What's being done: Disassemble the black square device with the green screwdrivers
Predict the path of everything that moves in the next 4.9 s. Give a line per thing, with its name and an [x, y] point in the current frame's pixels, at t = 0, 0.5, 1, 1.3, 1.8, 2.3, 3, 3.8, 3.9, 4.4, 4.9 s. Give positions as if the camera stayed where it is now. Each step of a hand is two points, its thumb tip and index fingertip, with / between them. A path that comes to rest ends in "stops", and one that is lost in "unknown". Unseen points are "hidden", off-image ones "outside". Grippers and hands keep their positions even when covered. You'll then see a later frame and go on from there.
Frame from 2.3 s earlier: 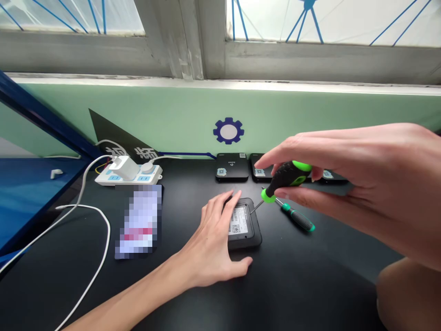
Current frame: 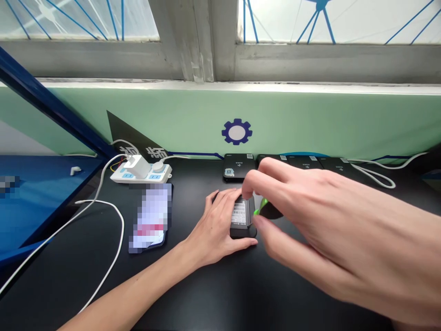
lime green and black screwdriver: [267, 210] [266, 210] [263, 206] [268, 202] [264, 215] [263, 220] [264, 217] [267, 208] [264, 210] [258, 214] [264, 203]
right hand: [262, 226]/[253, 215] [269, 217]/[260, 213] [265, 209]/[252, 198] [262, 205]/[263, 203] [273, 211]/[262, 217] [267, 219]/[256, 227] [268, 216]/[269, 223] [270, 210]/[263, 213] [271, 211]/[259, 213] [267, 211]/[261, 220] [275, 208]/[273, 216]

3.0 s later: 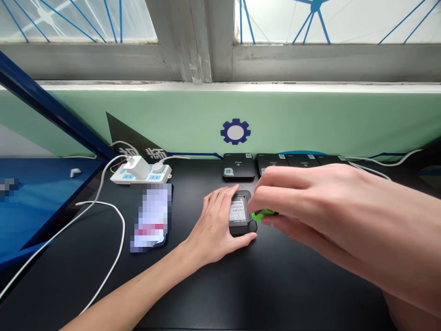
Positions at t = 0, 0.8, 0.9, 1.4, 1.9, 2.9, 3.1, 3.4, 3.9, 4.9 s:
lime green and black screwdriver: [263, 214] [265, 205] [263, 207] [257, 212] [262, 201] [264, 205] [256, 207] [257, 203] stops
left hand: [252, 232]/[244, 189] [253, 232]/[245, 192] [253, 232]/[245, 191] [253, 232]/[246, 189] [252, 230]/[245, 190] [252, 230]/[245, 191] [253, 230]/[246, 190] [251, 226]/[245, 189] [207, 189]/[206, 190] [208, 192]/[199, 200]
right hand: [266, 212]/[268, 220] [269, 207]/[261, 210] [269, 208]/[258, 211] [266, 208]/[260, 217] [273, 205]/[272, 213] [271, 205]/[269, 214] [269, 204]/[260, 213] [268, 203]/[262, 207] [264, 199]/[255, 205] [267, 202]/[250, 205]

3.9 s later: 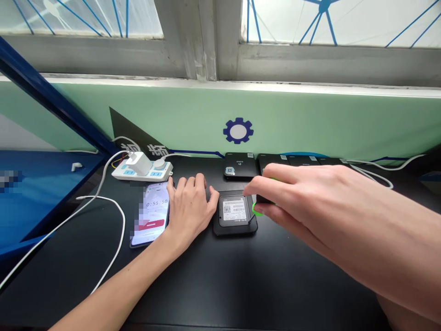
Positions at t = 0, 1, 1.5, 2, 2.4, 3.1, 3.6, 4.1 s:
lime green and black screwdriver: [261, 203] [260, 204] [258, 207] [257, 210] [260, 209] [260, 204] [264, 208] [273, 176]
left hand: [208, 187]/[206, 188] [209, 190]/[200, 197] [225, 201]/[220, 192] [242, 234]/[250, 199] stops
right hand: [266, 198]/[256, 205] [269, 201]/[251, 203] [263, 206]/[253, 207] [269, 211]/[262, 218] [267, 211]/[262, 213] [272, 208]/[266, 217] [269, 206]/[266, 216] [278, 175]/[267, 176]

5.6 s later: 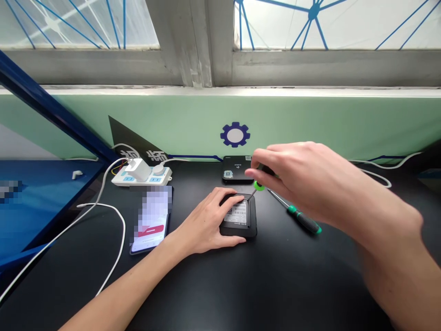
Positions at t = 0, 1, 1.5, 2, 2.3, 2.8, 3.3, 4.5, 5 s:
black square device with white label: [238, 216] [239, 226] [240, 229] stops
lime green and black screwdriver: [262, 179] [268, 203] [266, 196] [264, 198] [264, 199] [265, 194] [268, 193] [265, 199] [264, 200]
left hand: [243, 240]/[245, 199] [248, 234]/[247, 209] [230, 224]/[246, 201] stops
right hand: [255, 172]/[268, 179] [265, 200]/[282, 209] [266, 199]/[268, 198] [260, 202]/[267, 202] [259, 198]/[277, 202] [264, 196]/[282, 199] [268, 194]/[284, 203] [258, 198]/[284, 207] [259, 201]/[268, 200]

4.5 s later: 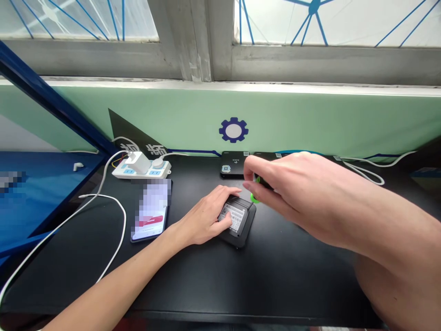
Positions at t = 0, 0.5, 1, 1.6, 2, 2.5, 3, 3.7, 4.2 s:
lime green and black screwdriver: [258, 191] [257, 192] [254, 190] [254, 189] [254, 189] [255, 189] [253, 188] [257, 186] [269, 181]
right hand: [251, 190]/[275, 199] [252, 193]/[261, 193] [249, 186]/[264, 192] [249, 191]/[263, 189] [251, 191]/[258, 190] [251, 191]/[254, 186] [259, 187]/[263, 190] [249, 187]/[273, 188] [272, 189]/[269, 186]

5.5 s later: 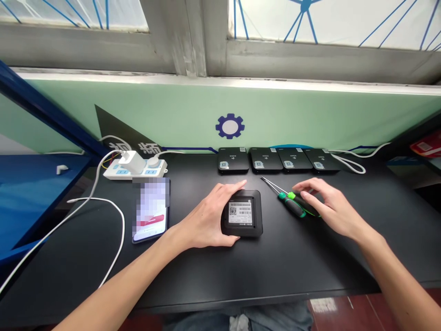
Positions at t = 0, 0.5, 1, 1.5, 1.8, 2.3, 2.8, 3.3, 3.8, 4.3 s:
black square device with white label: [242, 213] [241, 209] [243, 211] [248, 210] [248, 209] stops
left hand: [236, 233]/[249, 184] [237, 229]/[246, 185] [240, 233]/[249, 185] [246, 239]/[240, 174] [246, 235]/[239, 173] [247, 232]/[233, 172] [247, 233]/[235, 174] [246, 217]/[235, 175] [247, 235]/[235, 174] [245, 234]/[235, 174]
right hand: [300, 191]/[295, 192] [249, 192]/[239, 187] [255, 194]/[243, 191] [260, 195]/[247, 190] [261, 197]/[249, 190] [261, 191]/[249, 189] stops

